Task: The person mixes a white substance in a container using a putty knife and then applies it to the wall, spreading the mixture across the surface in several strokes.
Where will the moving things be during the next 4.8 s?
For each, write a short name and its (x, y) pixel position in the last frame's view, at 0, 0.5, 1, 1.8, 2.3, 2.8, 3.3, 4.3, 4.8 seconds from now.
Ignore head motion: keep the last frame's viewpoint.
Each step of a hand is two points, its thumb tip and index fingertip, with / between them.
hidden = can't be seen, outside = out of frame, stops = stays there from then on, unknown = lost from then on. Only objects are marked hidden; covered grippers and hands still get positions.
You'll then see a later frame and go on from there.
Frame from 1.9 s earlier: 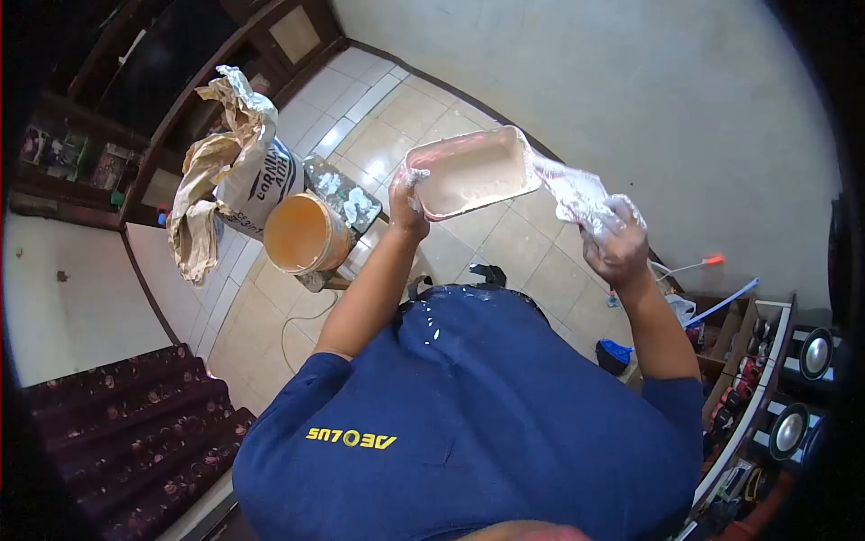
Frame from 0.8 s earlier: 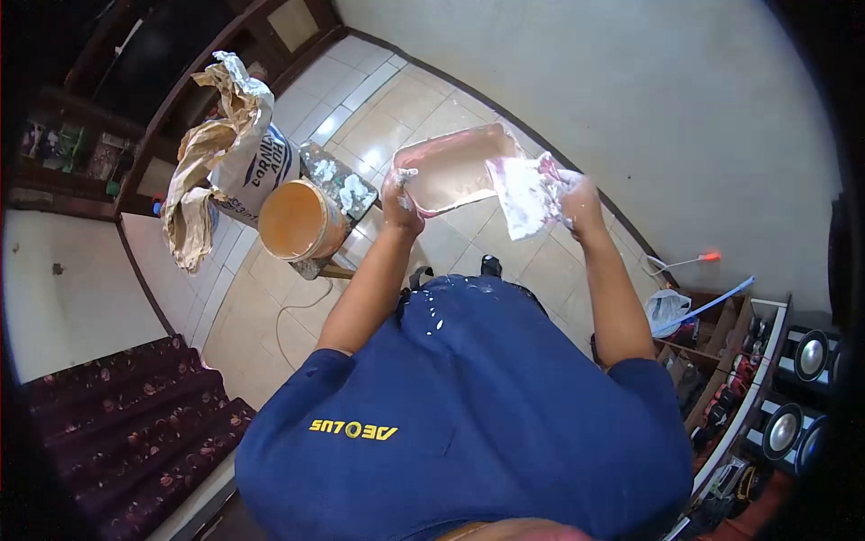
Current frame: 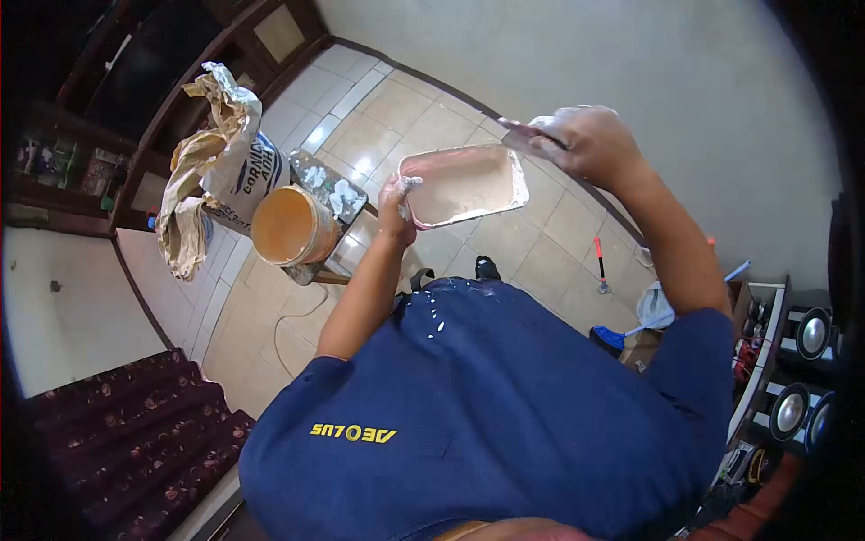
pink rectangular plastic container: (462, 185) (463, 193) (470, 199) (462, 206) (473, 209) (473, 176) (466, 161) (465, 159) (470, 167)
wide putty knife with red handle: (534, 138) (481, 151) (493, 167) (499, 210) (479, 197) (501, 210) (547, 175) (475, 171) (467, 185)
left hand: (410, 180)/(415, 172) (410, 185)/(419, 172) (423, 185)/(430, 172) (426, 192)/(432, 179) (431, 197)/(439, 185) (415, 167)/(430, 161) (407, 158)/(421, 151) (419, 156)/(428, 144) (427, 158)/(436, 146)
right hand: (541, 142)/(542, 129) (493, 149)/(508, 148) (501, 169)/(516, 165) (495, 188)/(503, 177) (478, 186)/(483, 172) (526, 235)/(513, 225) (572, 193)/(577, 188) (492, 167)/(490, 154) (485, 185)/(484, 176)

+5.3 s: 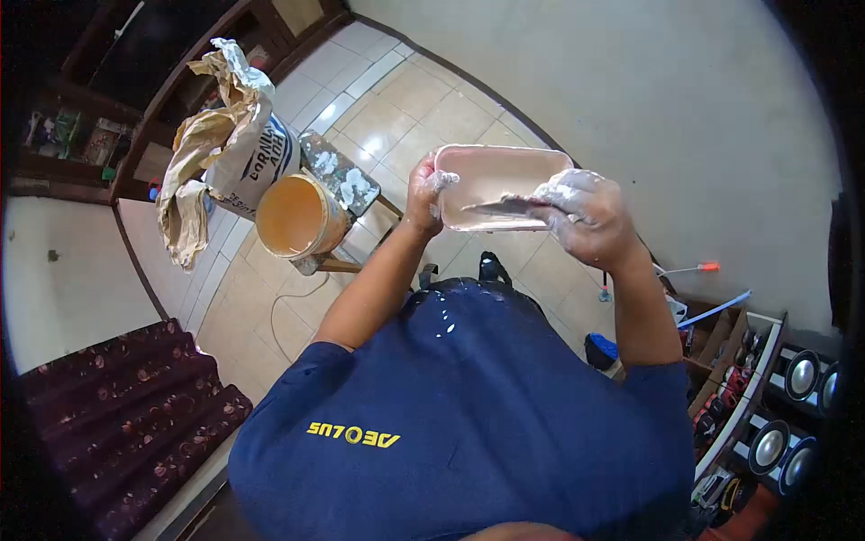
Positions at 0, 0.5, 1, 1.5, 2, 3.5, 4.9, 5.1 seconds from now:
pink rectangular plastic container: (503, 187) (485, 174) (477, 143) (476, 146) (475, 161) (558, 184) (556, 15) outside
wide putty knife with red handle: (511, 207) (582, 181) (530, 209) (527, 206) (560, 175) (561, 178) (564, 9) (544, 2)
left hand: (451, 173)/(462, 151) (431, 169)/(444, 155) (436, 155)/(439, 136) (430, 161)/(439, 133) (434, 174)/(434, 152) (520, 159)/(533, 149) outside/(535, 1) outside
right hand: (549, 213)/(545, 197) (608, 183)/(613, 178) (551, 219)/(548, 203) (550, 220)/(541, 199) (578, 195)/(580, 175) (578, 197)/(568, 188) (575, 19)/(575, 20) (556, 11)/(554, 9)

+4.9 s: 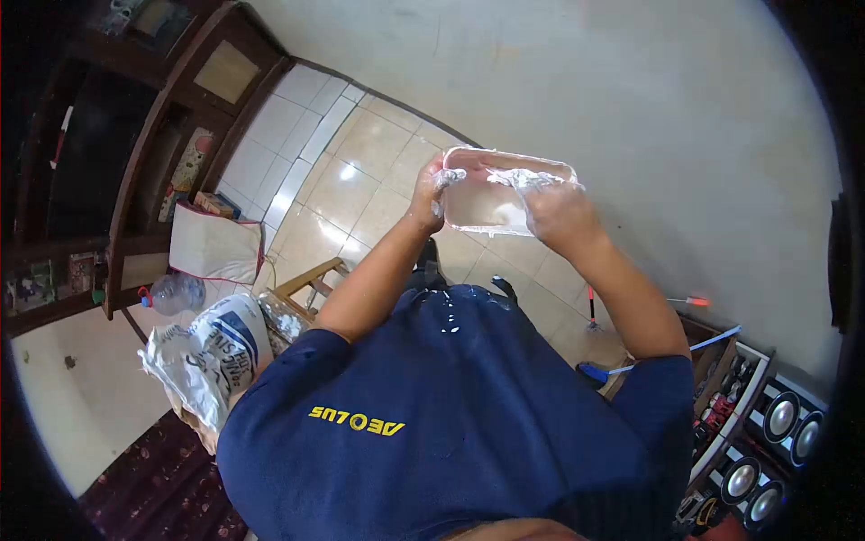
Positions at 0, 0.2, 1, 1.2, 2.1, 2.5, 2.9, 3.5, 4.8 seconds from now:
pink rectangular plastic container: (503, 192) (472, 145) (525, 131) (540, 135) (588, 151) (594, 151) (599, 156) (607, 156) (670, 199)
wide putty knife with red handle: (516, 179) (486, 155) (530, 128) (561, 123) (591, 159) (595, 156) (604, 166) (625, 156) (702, 206)
left hand: (454, 168)/(472, 154) (415, 130)/(439, 119) (473, 111)/(486, 100) (490, 113)/(505, 106) (541, 124)/(554, 115) (550, 121)/(561, 114) (556, 125)/(568, 118) (566, 122)/(575, 114) (644, 169)/(649, 161)
right hand: (534, 202)/(533, 202) (505, 178)/(503, 170) (544, 147)/(540, 131) (583, 141)/(580, 122) (605, 179)/(599, 168) (611, 179)/(604, 161) (621, 187)/(616, 170) (637, 181)/(632, 164) (706, 227)/(704, 213)

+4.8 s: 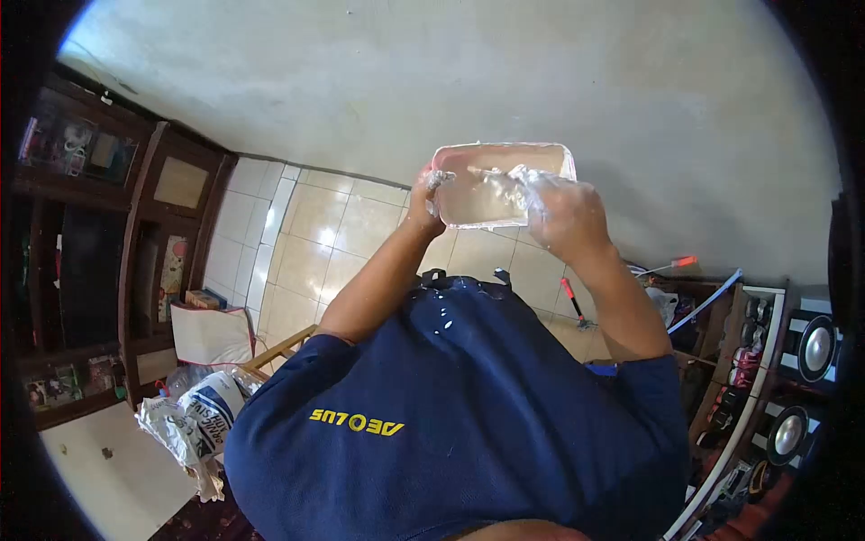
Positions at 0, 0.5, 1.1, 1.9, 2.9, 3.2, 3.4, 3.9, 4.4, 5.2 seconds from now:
pink rectangular plastic container: (503, 185) (515, 184) (473, 167) (455, 171) (311, 147) (289, 146) (281, 149) (280, 155) (285, 159) (284, 166)
wide putty knife with red handle: (512, 179) (526, 174) (468, 182) (463, 159) (301, 150) (260, 158) (271, 137) (264, 141) (263, 163) (262, 162)
left hand: (442, 171)/(463, 156) (456, 164)/(476, 152) (411, 153)/(439, 141) (398, 160)/(420, 149) (271, 142)/(292, 129) (254, 139)/(272, 130) (252, 139)/(266, 131) (251, 143)/(268, 135) (253, 150)/(269, 141) (247, 158)/(268, 147)
right hand: (531, 202)/(522, 185) (542, 207)/(543, 199) (485, 204)/(478, 194) (476, 185)/(474, 180) (309, 166)/(306, 160) (267, 171)/(263, 161) (276, 157)/(278, 149) (268, 159)/(269, 151) (266, 175)/(268, 167) (266, 180)/(269, 174)

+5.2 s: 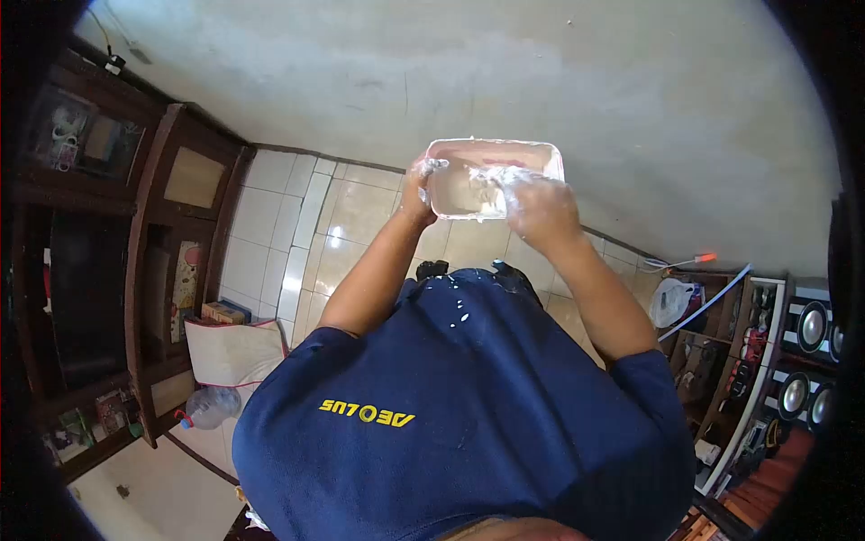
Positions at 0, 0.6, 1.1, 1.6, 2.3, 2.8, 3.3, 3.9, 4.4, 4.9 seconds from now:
pink rectangular plastic container: (493, 179) (544, 195) (588, 205) (590, 193) (605, 181) (612, 172) (610, 164) (572, 147) (503, 158) (471, 158)
wide putty knife with red handle: (501, 176) (573, 199) (597, 224) (610, 216) (615, 198) (633, 172) (639, 158) (584, 149) (503, 164) (462, 172)
left hand: (433, 159)/(453, 148) (491, 176)/(506, 166) (538, 182)/(550, 173) (540, 174)/(553, 164) (560, 156)/(573, 150) (570, 145)/(582, 141) (571, 131)/(582, 129) (527, 125)/(537, 115) (451, 143)/(462, 129) (415, 148)/(428, 134)
right hand: (515, 202)/(516, 194) (585, 228)/(578, 207) (611, 241)/(602, 227) (628, 237)/(621, 219) (628, 215)/(625, 205) (645, 200)/(643, 185) (655, 183)/(649, 167) (604, 175)/(595, 160) (527, 187)/(514, 171) (493, 186)/(486, 177)

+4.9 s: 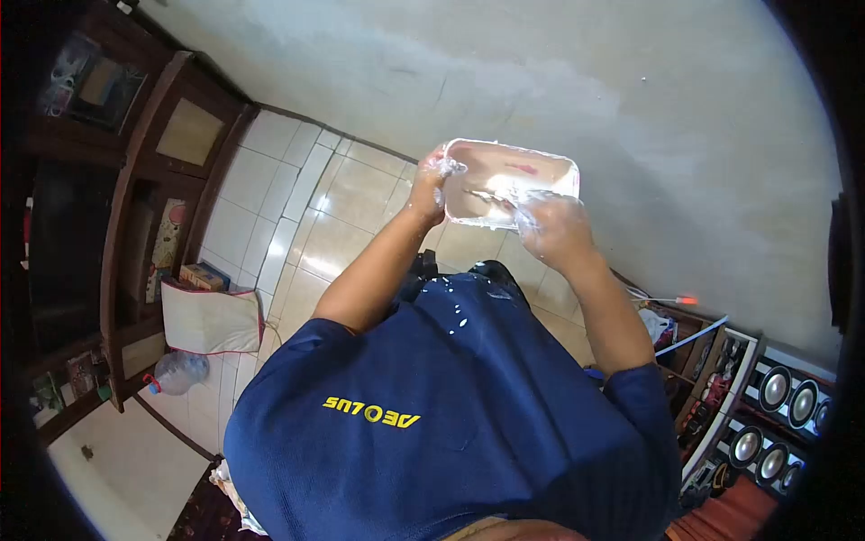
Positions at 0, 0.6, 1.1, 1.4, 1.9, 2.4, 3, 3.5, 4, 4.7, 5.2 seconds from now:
pink rectangular plastic container: (510, 185) (503, 188) (498, 200) (496, 202) (501, 205) (504, 207) (513, 212) (548, 214) (610, 235) (628, 242) (631, 234)
wide putty knife with red handle: (501, 200) (496, 205) (499, 220) (508, 218) (505, 222) (507, 214) (529, 201) (546, 220) (625, 239) (627, 259) (631, 237)
left hand: (455, 162)/(469, 149) (450, 169)/(462, 153) (446, 178)/(463, 165) (444, 174)/(462, 166) (452, 180)/(466, 167) (455, 179)/(468, 169) (464, 186)/(477, 174) (500, 183)/(515, 172) (579, 204)/(590, 197) (606, 205)/(617, 207) (610, 198)/(619, 197)
right hand: (529, 222)/(524, 211) (517, 221)/(519, 212) (524, 235)/(519, 226) (530, 230)/(526, 220) (522, 239)/(526, 229) (531, 233)/(528, 218) (539, 224)/(534, 210) (551, 249)/(551, 236) (621, 263)/(622, 246) (628, 276)/(628, 265) (631, 264)/(629, 250)

